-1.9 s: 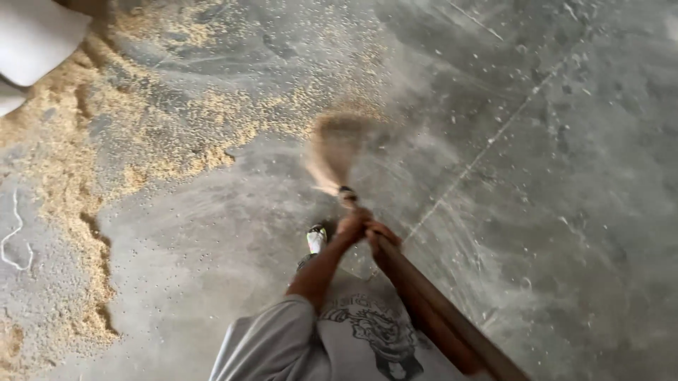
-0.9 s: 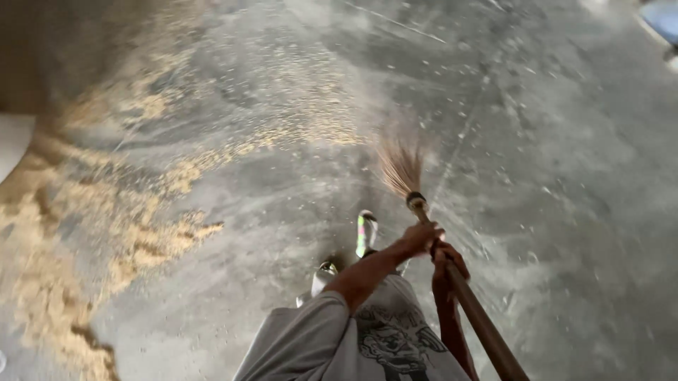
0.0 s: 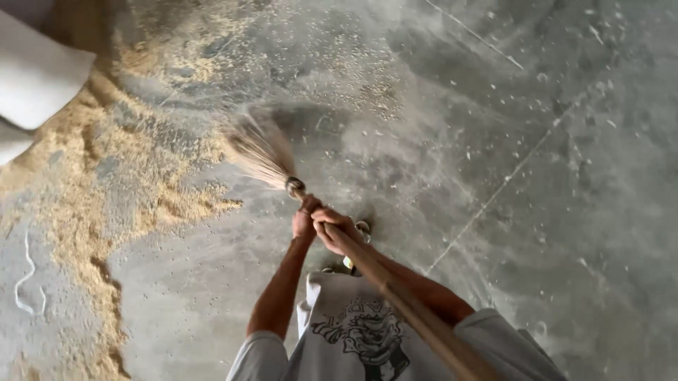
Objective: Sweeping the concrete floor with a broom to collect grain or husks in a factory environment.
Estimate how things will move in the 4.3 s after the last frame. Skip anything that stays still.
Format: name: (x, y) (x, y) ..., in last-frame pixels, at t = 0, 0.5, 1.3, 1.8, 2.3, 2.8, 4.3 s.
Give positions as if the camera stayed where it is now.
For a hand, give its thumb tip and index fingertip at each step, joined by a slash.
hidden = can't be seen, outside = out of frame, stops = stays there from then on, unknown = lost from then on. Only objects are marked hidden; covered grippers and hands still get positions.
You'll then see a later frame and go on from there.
straw broom with bamboo handle: (301, 195) (394, 145) (382, 138) (279, 76) (397, 82) (369, 73) (410, 27)
left hand: (326, 209)/(327, 203) (409, 172)/(407, 167) (399, 166)/(401, 159) (315, 101)/(312, 93) (415, 128)/(418, 117) (387, 109)/(386, 106) (428, 64)/(427, 61)
right hand: (318, 223)/(318, 219) (414, 179)/(415, 175) (398, 156)/(398, 153) (305, 86)/(305, 85) (406, 108)/(408, 107) (383, 88)/(384, 85) (433, 31)/(432, 31)

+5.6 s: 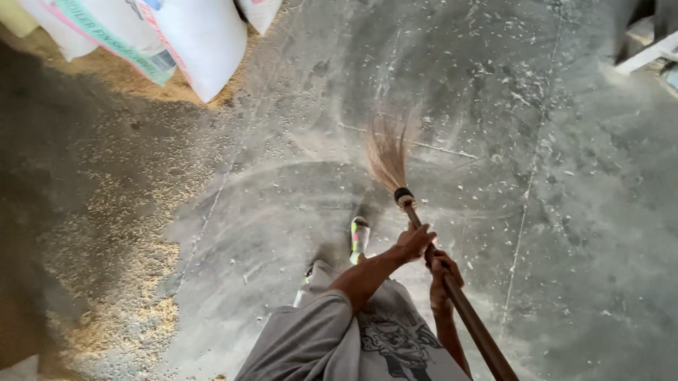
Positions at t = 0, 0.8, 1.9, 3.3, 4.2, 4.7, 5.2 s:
straw broom with bamboo handle: (411, 212) (285, 196) (374, 105) (429, 11) (288, 36) (224, 138) (305, 299)
left hand: (428, 246)/(432, 237) (314, 191)/(308, 190) (401, 134)/(397, 127) (449, 52)/(458, 38) (323, 33)/(314, 25) (234, 48)/(201, 45) (301, 307)/(311, 305)
right hand: (435, 260)/(436, 256) (331, 188)/(328, 186) (408, 118)/(407, 118) (461, 18)/(461, 17) outside/(333, 1) (206, 93)/(192, 89) (319, 301)/(319, 304)

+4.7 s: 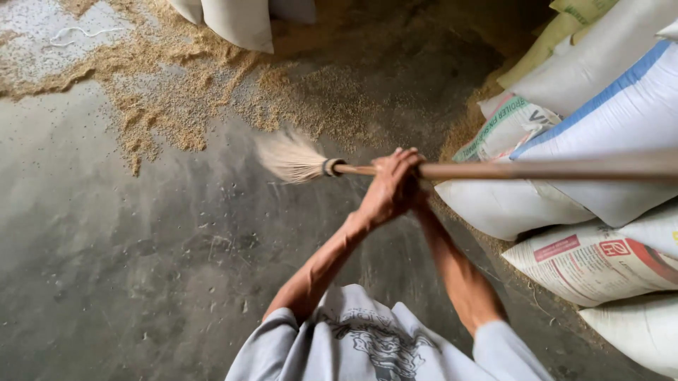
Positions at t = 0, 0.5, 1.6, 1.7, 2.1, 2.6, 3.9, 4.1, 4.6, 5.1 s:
straw broom with bamboo handle: (352, 169) (205, 209) (280, 162) (291, 139) (270, 88) (161, 187) (161, 93) (127, 143) (156, 135) (147, 62)
left hand: (418, 185)/(417, 158) (192, 195)/(191, 205) (254, 173)/(257, 173) (263, 154)/(266, 153) (261, 129)/(258, 128) (150, 225)/(146, 227) (159, 121)/(156, 120) (142, 158)/(140, 159) (146, 142)/(148, 144) (121, 90)/(119, 89)
right hand: (397, 167)/(403, 159) (203, 227)/(201, 227) (282, 195)/(276, 192) (289, 172)/(285, 170) (268, 129)/(269, 125) (180, 236)/(173, 231) (171, 141)/(172, 135) (157, 187)/(150, 183) (178, 168)/(169, 166) (152, 103)/(153, 99)

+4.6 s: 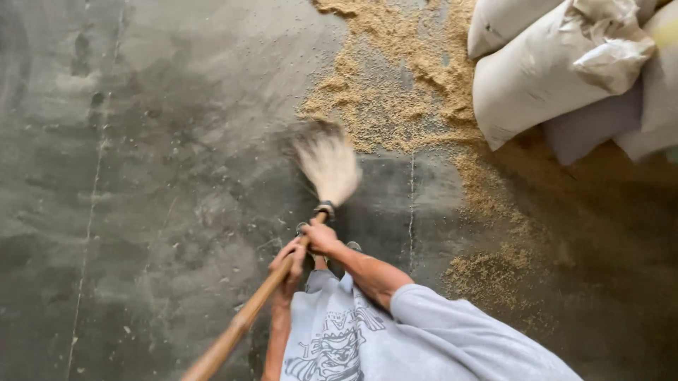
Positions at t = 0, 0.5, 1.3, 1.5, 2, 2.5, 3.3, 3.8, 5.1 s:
straw broom with bamboo handle: (320, 218) (382, 171) (237, 173) (304, 157) (385, 85) (250, 83) (343, 43) (246, 0) outside
left hand: (300, 249)/(300, 245) (330, 200)/(331, 194) (208, 202)/(209, 200) (273, 170)/(274, 168) (326, 101)/(327, 99) (214, 118)/(214, 118) (300, 46)/(301, 44) (188, 11)/(190, 9) outside
right hand: (306, 244)/(302, 234) (348, 186)/(353, 183) (236, 213)/(229, 204) (292, 187)/(288, 178) (345, 115)/(347, 111) (234, 137)/(234, 130) (320, 77)/(323, 71) (217, 44)/(225, 42) outside

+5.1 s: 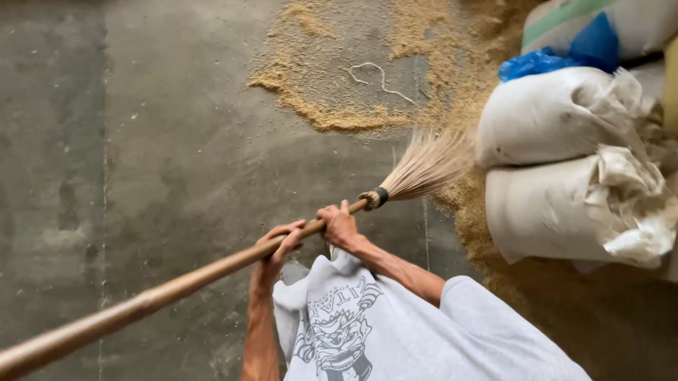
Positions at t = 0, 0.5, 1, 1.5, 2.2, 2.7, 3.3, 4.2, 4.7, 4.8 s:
straw broom with bamboo handle: (359, 205) (221, 234) (241, 195) (317, 145) (152, 133) (281, 104) (302, 29) (256, 43) outside outside
left hand: (294, 234)/(297, 229) (162, 337)/(170, 329) (192, 225)/(199, 220) (249, 156)/(256, 155) (92, 193)/(102, 193) (227, 109)/(232, 110) (224, 26)/(231, 30) (219, 34)/(222, 37) outside outside
right hand: (316, 225)/(319, 220) (207, 294)/(204, 290) (235, 226)/(227, 220) (294, 167)/(291, 159) (148, 188)/(145, 185) (265, 141)/(263, 136) (265, 69)/(266, 66) (251, 84)/(246, 79) (299, 17)/(307, 17) (286, 3)/(295, 5)

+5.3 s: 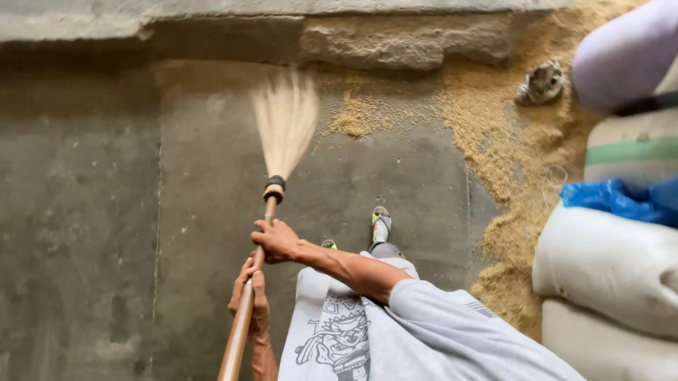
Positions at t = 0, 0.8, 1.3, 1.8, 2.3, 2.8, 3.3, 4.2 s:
straw broom with bamboo handle: (271, 207) (430, 186) (445, 153) (298, 170) (277, 134) (438, 134) (522, 206) outside
left hand: (260, 273)/(260, 268) (393, 199)/(394, 194) (402, 173)/(402, 166) (301, 235)/(300, 232) (262, 168)/(261, 167) (386, 126)/(390, 124) (507, 155)/(521, 148) outside
right hand: (258, 254)/(259, 242) (395, 204)/(396, 196) (400, 175)/(403, 167) (297, 222)/(291, 214) (272, 177)/(269, 168) (397, 144)/(406, 131) (493, 176)/(494, 175) outside

